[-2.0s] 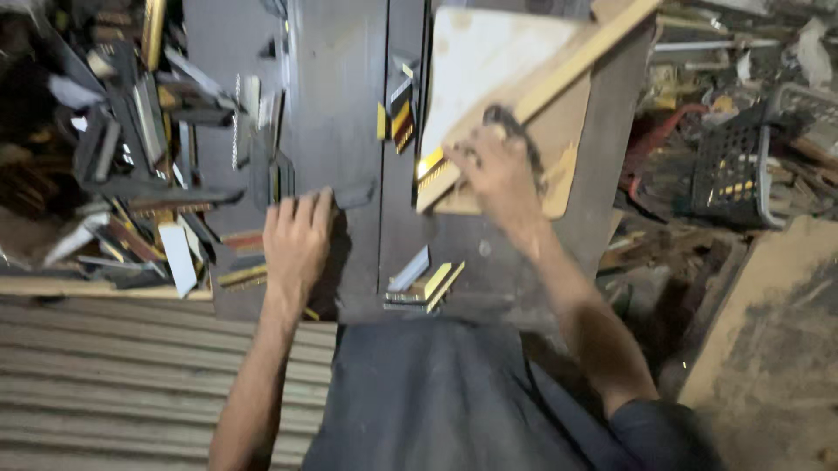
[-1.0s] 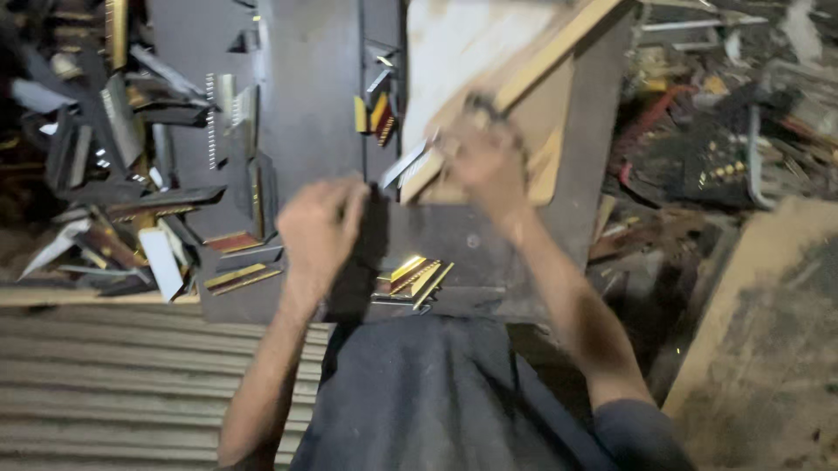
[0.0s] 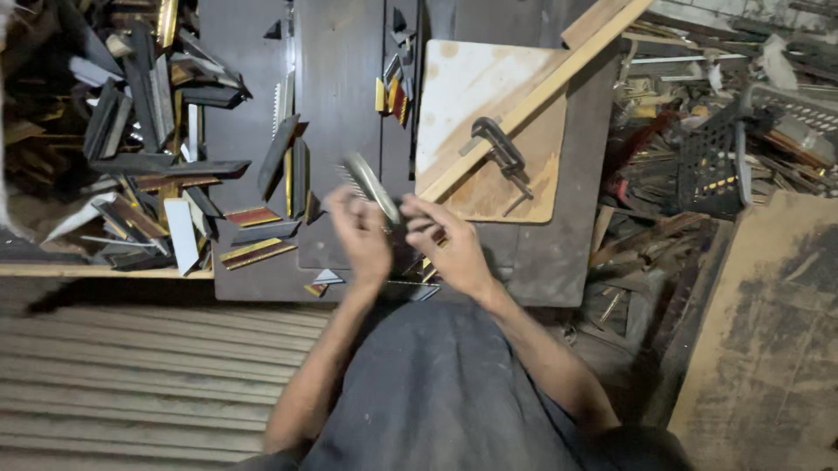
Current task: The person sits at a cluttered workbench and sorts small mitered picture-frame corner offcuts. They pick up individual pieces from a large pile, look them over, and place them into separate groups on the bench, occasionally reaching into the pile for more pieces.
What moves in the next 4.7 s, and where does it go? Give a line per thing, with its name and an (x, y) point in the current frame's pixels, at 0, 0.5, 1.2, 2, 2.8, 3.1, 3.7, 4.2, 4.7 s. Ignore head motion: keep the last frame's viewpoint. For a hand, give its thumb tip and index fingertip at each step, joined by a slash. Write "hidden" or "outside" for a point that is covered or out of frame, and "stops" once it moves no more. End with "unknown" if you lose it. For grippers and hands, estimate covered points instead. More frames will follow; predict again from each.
wooden miter sled with diagonal fence and clamp: (490, 132) (490, 132) (498, 29) (492, 131) (493, 132) (493, 132) (493, 132) (495, 46) (492, 130)
silver beaded molding piece: (371, 188) (432, 220) (432, 72) (428, 189) hidden hidden hidden hidden hidden
red and gold molding piece with dark back: (278, 157) (278, 157) (292, 127) (296, 168) (338, 162) (355, 160) (409, 177) (429, 70) (434, 189)
brown and gold molding piece: hidden hidden hidden hidden hidden (278, 182) (278, 182) (278, 182) (257, 163)
left hand: (363, 203)/(349, 190) (401, 224)/(394, 211) (312, 170)/(294, 147) (310, 186)/(307, 183) unknown
right hand: (413, 237)/(412, 211) (462, 203)/(447, 188) (465, 91)/(447, 70) (441, 201)/(428, 177) (458, 224)/(457, 215) (418, 245)/(424, 214) (473, 178)/(470, 163) (460, 95)/(440, 72) (450, 194)/(439, 178)

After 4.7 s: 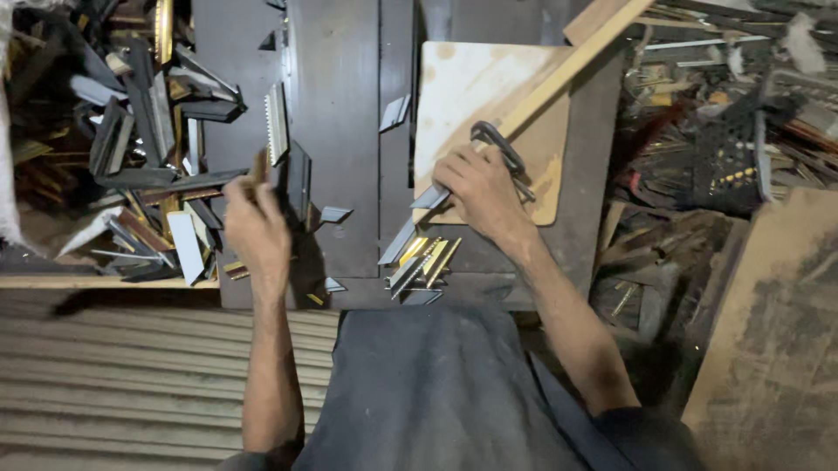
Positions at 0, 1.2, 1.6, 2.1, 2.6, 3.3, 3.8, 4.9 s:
wooden miter sled with diagonal fence and clamp: (491, 133) (492, 96) (490, 133) (490, 133) (491, 88) (490, 134) (490, 134) (496, 145)
brown and gold molding piece: (258, 171) (426, 153) (430, 217) hidden hidden hidden hidden hidden
black and gold molding piece: (299, 181) (300, 182) (308, 179) (429, 176) (426, 145) (438, 276) stops
silver beaded molding piece: (276, 123) (276, 123) (276, 123) (276, 123) (275, 117) (349, 196) (432, 181) (433, 189)
left hand: (265, 188)/(253, 182) (309, 194)/(285, 179) (310, 195)/(302, 180) (417, 195)/(406, 197) (282, 138)/(262, 123) (351, 197)/(337, 192) (414, 198)/(405, 194) (273, 146)/(243, 125)
right hand: (450, 199)/(438, 183) (455, 147)/(432, 121) (437, 216)/(427, 206) (454, 204)/(442, 180) (455, 147)/(435, 118) (437, 249)/(436, 237) (463, 210)/(455, 196) (462, 196)/(440, 164)

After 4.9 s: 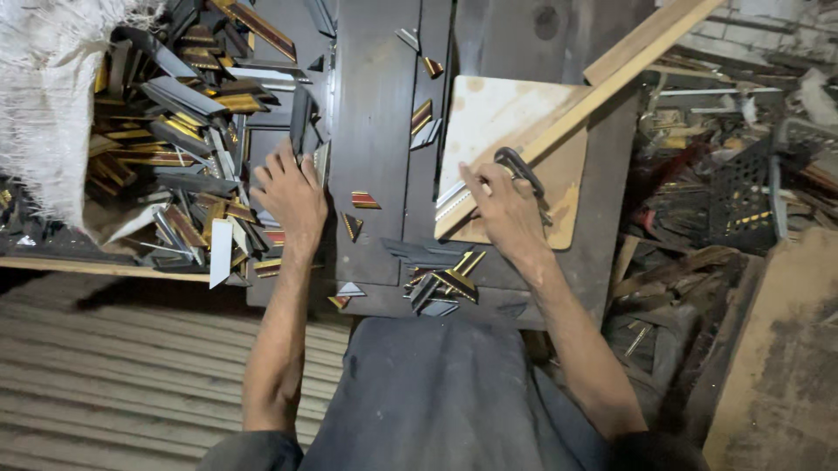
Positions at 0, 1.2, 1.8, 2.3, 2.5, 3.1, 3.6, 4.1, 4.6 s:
wooden miter sled with diagonal fence and clamp: (513, 162) (514, 159) (515, 145) (515, 158) (515, 158) (528, 56) (516, 156) stops
silver beaded molding piece: hidden (459, 199) (454, 190) (437, 291) hidden hidden hidden hidden hidden
silver beaded molding piece: hidden (309, 187) (298, 177) (335, 195) (426, 211) (463, 89) (451, 216) hidden hidden
silver beaded molding piece: hidden (321, 176) (321, 176) (321, 176) (321, 176) (320, 171) (300, 187) (417, 217) (452, 199)
left hand: (310, 154)/(287, 134) (445, 211)/(436, 209) (302, 187)/(287, 179) (336, 208)/(329, 201) (412, 216)/(406, 207) (327, 173)/(310, 153) (304, 181)/(309, 178) (425, 221)/(421, 211) (439, 213)/(434, 208)
right hand: (478, 209)/(460, 177) (479, 239)/(476, 221) (478, 191)/(459, 161) (452, 274)/(450, 263) (471, 248)/(470, 237) (486, 112)/(470, 94) (469, 218)/(463, 207) (452, 224)/(450, 208) (483, 218)/(472, 192)

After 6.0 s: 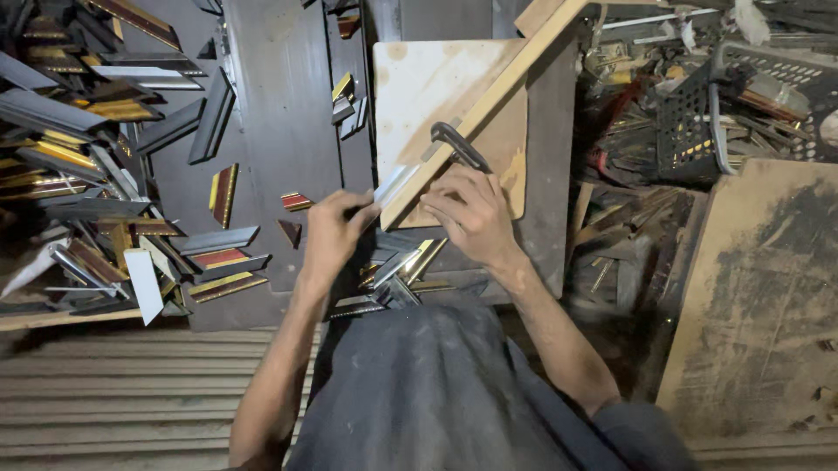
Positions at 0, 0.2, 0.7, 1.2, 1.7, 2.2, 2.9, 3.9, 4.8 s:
wooden miter sled with diagonal fence and clamp: (450, 133) (450, 130) (448, 123) (451, 133) (449, 95) (453, 126) stops
black-backed bright gold molding piece: (212, 116) (212, 116) (219, 110) (324, 178) (380, 162) (397, 176) (444, 269) stops
black-backed brown and gold molding piece: (170, 127) (170, 127) (170, 127) (170, 127) (170, 127) (205, 129) (399, 174) (398, 215) (406, 242)
dark red gold-edged molding piece: (224, 194) (224, 194) (224, 194) (224, 194) (224, 194) (224, 194) (224, 194) (225, 185) (318, 150)
left hand: (375, 204)/(367, 192) (379, 205)/(375, 195) (223, 145)/(200, 132) (297, 203)/(289, 187) (349, 195)/(344, 185) (198, 158)/(181, 160) (385, 195)/(379, 189) (242, 194)/(220, 181) (310, 151)/(306, 131)
right hand: (430, 208)/(425, 195) (425, 191)/(406, 165) (418, 178)/(397, 147) (408, 256)/(404, 249) (415, 158)/(401, 135) (425, 190)/(397, 161) (428, 209)/(414, 186) (414, 210)/(407, 193) (452, 247)/(453, 228)

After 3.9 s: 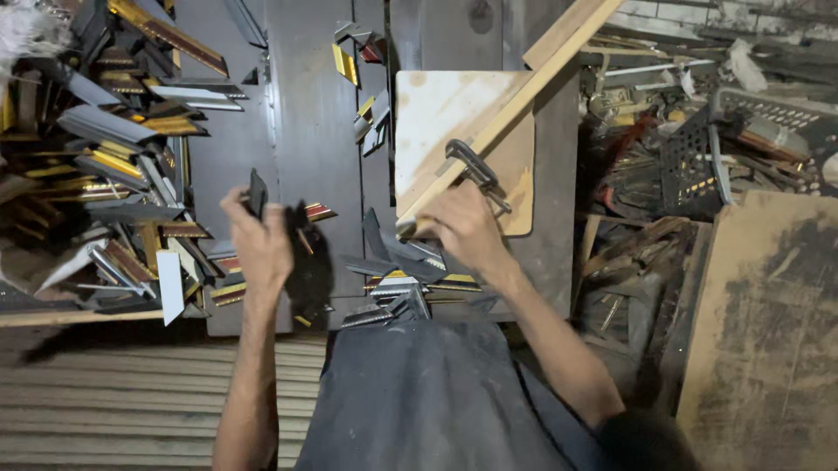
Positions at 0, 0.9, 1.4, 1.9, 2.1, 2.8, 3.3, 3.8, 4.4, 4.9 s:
black-backed brown and gold molding piece: (411, 229) (418, 253) (418, 253) (418, 253) (418, 253) (418, 253) hidden hidden hidden hidden
dark red gold-edged molding piece: (257, 195) (338, 167) (374, 182) (410, 196) (411, 194) (408, 201) (401, 249) hidden hidden hidden
large bunch of mitered molding pieces: hidden hidden hidden hidden hidden (407, 287) (395, 289) (391, 275) (392, 274) (432, 253)
left hand: (268, 209)/(249, 196) (333, 172)/(330, 154) unknown
right hand: (426, 227)/(420, 210) (461, 264)/(463, 245) (466, 250)/(470, 237) (445, 241)/(445, 227) (435, 223)/(427, 198) (437, 210)/(408, 181) (410, 277)/(409, 248) (401, 305)/(386, 248) (410, 284)/(401, 236) (436, 270)/(444, 218)

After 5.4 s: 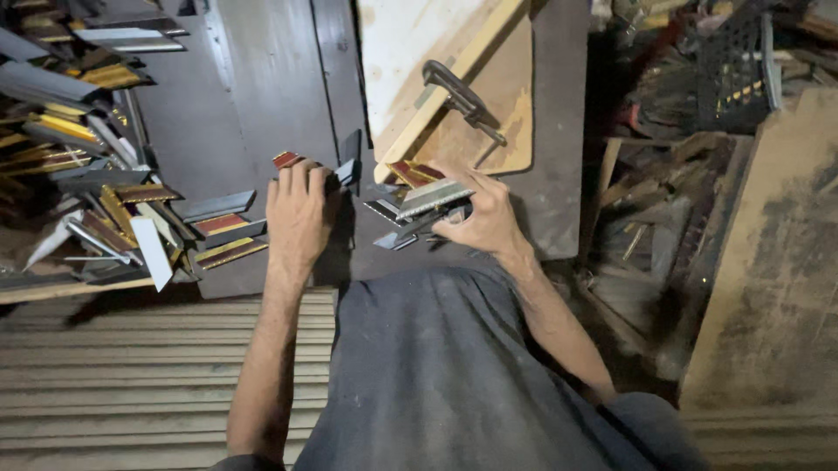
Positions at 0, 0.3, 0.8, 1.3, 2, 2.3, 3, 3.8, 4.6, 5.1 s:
large bunch of mitered molding pieces: (429, 199) (468, 189) (475, 181) (471, 189) (621, 110) (642, 41) (642, 41) hidden hidden hidden
small bunch of dark molding pieces: (340, 170) (339, 165) (346, 200) (365, 218) (422, 247) (406, 228) (583, 82) hidden hidden hidden
left hand: (335, 197)/(323, 169) (349, 175)/(320, 157) (343, 202)/(352, 176) (345, 222)/(357, 196) (416, 248)/(418, 229) (434, 237)/(423, 225) (622, 55)/(610, 63) (300, 280)/(290, 275) (298, 261)/(298, 256) (302, 268)/(299, 261)
right hand: (439, 220)/(439, 161) (464, 214)/(475, 154) (470, 208)/(486, 145) (465, 211)/(481, 153) (586, 139)/(636, 88) (573, 65)/(642, 7) (590, 207)/(597, 198) (537, 147)/(539, 138) (560, 157)/(567, 165) (561, 166)/(577, 173)

